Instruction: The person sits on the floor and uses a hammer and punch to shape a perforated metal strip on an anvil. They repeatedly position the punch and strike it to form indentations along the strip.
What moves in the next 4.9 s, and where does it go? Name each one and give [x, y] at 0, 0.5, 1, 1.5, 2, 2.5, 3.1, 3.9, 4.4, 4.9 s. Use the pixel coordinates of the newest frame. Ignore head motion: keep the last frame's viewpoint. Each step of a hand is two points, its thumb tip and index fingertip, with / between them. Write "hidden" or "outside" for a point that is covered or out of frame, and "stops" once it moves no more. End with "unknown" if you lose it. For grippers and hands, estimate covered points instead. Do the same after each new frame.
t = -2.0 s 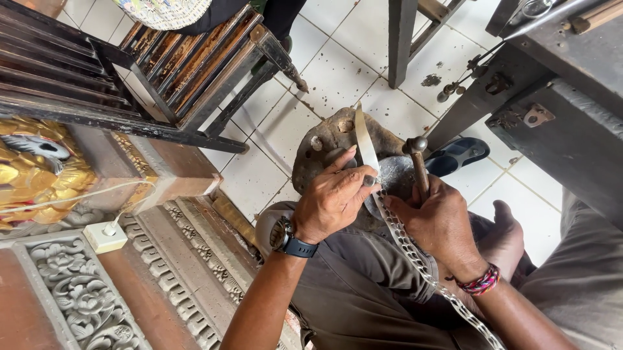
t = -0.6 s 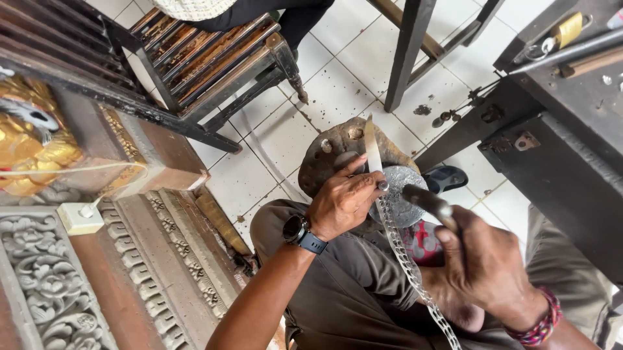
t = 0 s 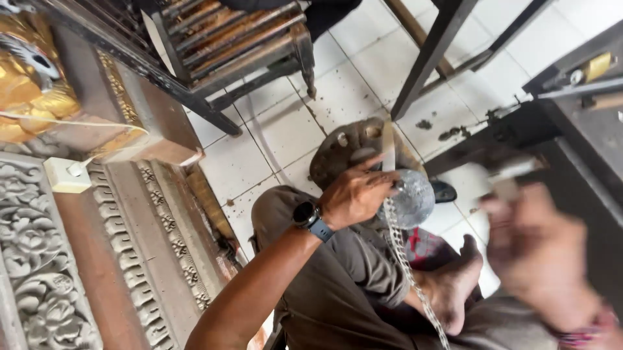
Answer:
ball-peen hammer with wooden handle: [506, 185] [468, 196] [437, 206] [424, 202] [425, 200] [427, 200] [426, 200] [479, 214] [418, 212] [471, 194]
left hand: [387, 193]/[398, 183] [390, 194]/[398, 180] [397, 198]/[395, 193] [398, 187]/[393, 182] [404, 186]/[403, 179] [406, 188]/[405, 179] [408, 187]/[406, 178] [403, 192]/[404, 180] [385, 191]/[398, 183] [392, 191]/[398, 183]
right hand: [492, 231]/[492, 206] [553, 235]/[554, 231] [412, 223]/[428, 236] [395, 222]/[410, 232] [396, 219]/[413, 230] [394, 218]/[411, 229] [394, 218]/[411, 229] [471, 230]/[471, 219] [442, 241]/[441, 231] [463, 218]/[473, 229]

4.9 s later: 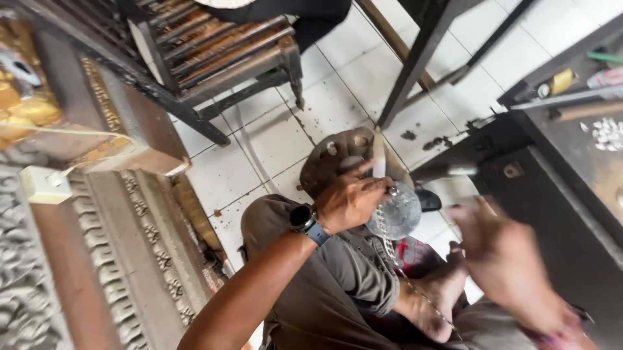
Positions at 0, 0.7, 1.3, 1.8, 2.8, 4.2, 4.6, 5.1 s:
ball-peen hammer with wooden handle: [465, 190] [429, 197] [425, 188] [426, 189] [426, 190] [425, 190] [473, 209] hidden
small steel punch: [391, 190] [399, 186] [396, 174] [396, 178] [390, 174] [394, 179] [393, 182] [391, 185]
perforated metal strip: [391, 253] [399, 247] [397, 237] [396, 239] [396, 240] [395, 240] [399, 239] [391, 247]
left hand: [389, 186]/[395, 177] [400, 191]/[397, 188] [401, 180]/[402, 173] [401, 183]/[402, 174] [400, 180]/[396, 176] [403, 183]/[399, 178] [395, 186]/[396, 184] [388, 188]/[396, 175]
right hand: [457, 212]/[467, 223] [402, 210]/[413, 225] [396, 207]/[413, 219] [397, 207]/[414, 217] [399, 206]/[414, 217] [415, 201]/[412, 218] [467, 223]/[473, 215] [499, 231]/[490, 224]

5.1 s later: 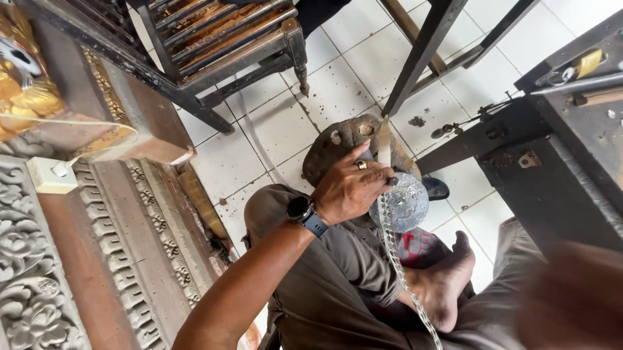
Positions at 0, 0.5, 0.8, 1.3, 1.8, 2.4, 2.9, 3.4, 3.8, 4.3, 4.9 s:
ball-peen hammer with wooden handle: hidden hidden hidden [466, 204] [437, 219] [471, 207] [474, 190] [486, 196] [488, 206] [476, 213] [470, 230]
small steel punch: [391, 181] [394, 182] [393, 183] [397, 183] [397, 182] [350, 173] [355, 184] [360, 196] [365, 205] [356, 185] [381, 186]
perforated metal strip: [391, 245] [392, 248] [390, 250] [397, 256] [401, 256] [433, 240] [441, 225] [447, 231] [446, 237] [436, 235] [429, 242]
round grey metal anvil block: [401, 202] [401, 202] [401, 202] [401, 202] [401, 202] [401, 202] [401, 202] [394, 190] stops
left hand: [388, 184]/[396, 171] [385, 185]/[398, 177] [390, 189]/[400, 171] [399, 190]/[395, 186] [400, 186]/[403, 178] [367, 179]/[365, 176] [412, 228]/[402, 203] [417, 218]/[398, 195] [378, 192]/[375, 201] [377, 181]/[365, 194] [420, 191]/[391, 198]
right hand: [504, 227]/[494, 220] [481, 238]/[489, 246] [562, 248]/[547, 232] [434, 214]/[452, 225] [402, 235]/[422, 252] [420, 221]/[438, 235] [435, 203]/[448, 211] [442, 210]/[460, 220] [442, 221]/[461, 230] [439, 233]/[458, 238] [429, 253]/[455, 263]

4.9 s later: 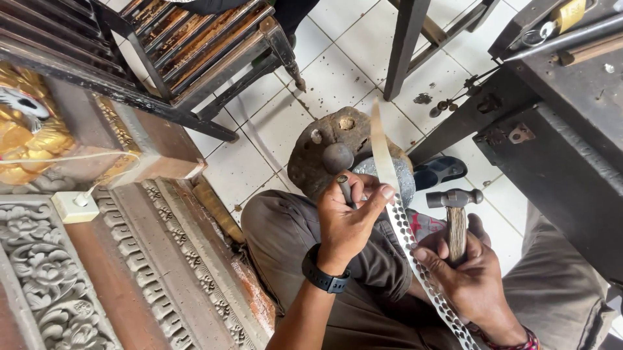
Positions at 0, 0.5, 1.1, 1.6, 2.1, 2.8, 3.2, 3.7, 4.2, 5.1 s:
ball-peen hammer with wooden handle: [457, 224] [451, 229] [466, 240] [533, 265] [528, 280] [515, 282] [515, 296] [531, 294] [529, 285] [540, 290]
small steel punch: [346, 191] [344, 205] [338, 204] hidden hidden [593, 122] outside [446, 117] [368, 175] [376, 175]
perforated metal strip: [408, 243] [405, 248] [415, 249] [470, 266] [472, 281] [466, 287] [470, 302] [475, 294] [474, 286] [482, 290]
left hand: [387, 191]/[359, 202] [385, 203]/[359, 214] [358, 199]/[344, 207] [365, 201]/[383, 199] [380, 207]/[390, 206] outside/[593, 151] outside [457, 120]/[468, 117] [359, 166]/[369, 169] [355, 163]/[373, 171]
right hand: [414, 252]/[443, 261] [412, 251]/[430, 262] [424, 260]/[444, 268] [476, 273]/[502, 292] [479, 293]/[505, 309] [473, 296]/[496, 314] [476, 310]/[493, 322] [486, 307]/[506, 322] [480, 300]/[501, 316] [487, 304]/[509, 319]

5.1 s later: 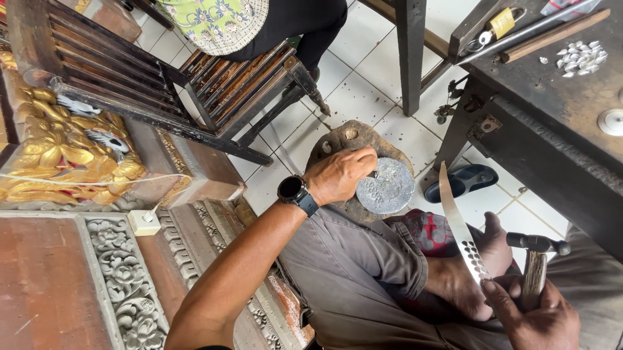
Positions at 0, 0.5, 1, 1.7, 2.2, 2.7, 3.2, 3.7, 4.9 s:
ball-peen hammer with wooden handle: [534, 270] [535, 272] [534, 272] [534, 270] [522, 268] [522, 278] [545, 283] [527, 270] [533, 272]
small steel punch: [373, 174] [369, 172] [370, 171] [360, 181] [384, 165] [578, 57] [407, 170] [365, 178] [369, 168]
left hand: [355, 165]/[370, 170] [357, 165]/[367, 170] [356, 168]/[366, 171] [353, 165]/[358, 176] [386, 159]/[387, 164] [569, 57]/[572, 57] [402, 151]/[416, 149] [355, 168]/[366, 172] [354, 165]/[366, 168]
right hand: [485, 286]/[508, 300] [486, 287]/[508, 300] [486, 286]/[508, 301] [487, 285]/[510, 299] [482, 285]/[500, 297] [483, 292]/[503, 305] [497, 295]/[519, 309] [480, 287]/[500, 300] [485, 286]/[508, 302]

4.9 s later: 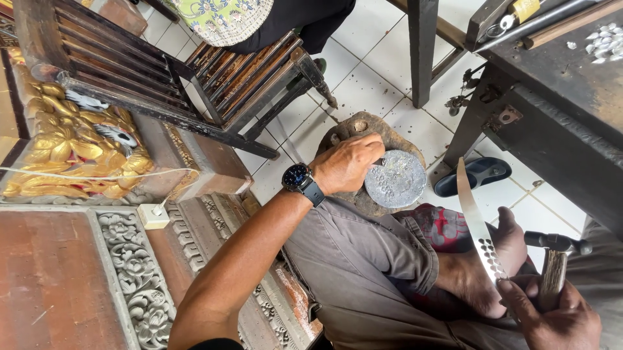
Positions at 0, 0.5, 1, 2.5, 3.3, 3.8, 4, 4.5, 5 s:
ball-peen hammer with wooden handle: [553, 270] [550, 268] [548, 268] [566, 281] [456, 220] [451, 186] [437, 198] [443, 206] [441, 205]
small steel punch: [380, 161] [378, 160] [367, 169] [617, 44] [356, 185] [317, 157] [323, 158] [346, 167] [352, 168]
perforated metal strip: [496, 273] [492, 270] [492, 271] [510, 284] [403, 231] [415, 203] [405, 214] [407, 220] [404, 220]
left hand: [364, 159]/[376, 162] [364, 160]/[373, 163] [356, 162]/[366, 167] outside/[604, 67] [379, 176]/[366, 189] [316, 165]/[330, 165] [321, 167]/[337, 158] [342, 167]/[349, 161] [354, 171]/[359, 163]
right hand: [501, 285]/[525, 302] [499, 281]/[524, 298] [499, 283]/[524, 297] [520, 296]/[542, 310] [421, 238]/[440, 248] [419, 205]/[431, 210] [409, 216]/[429, 214] [415, 228]/[430, 227] [411, 225]/[449, 209]

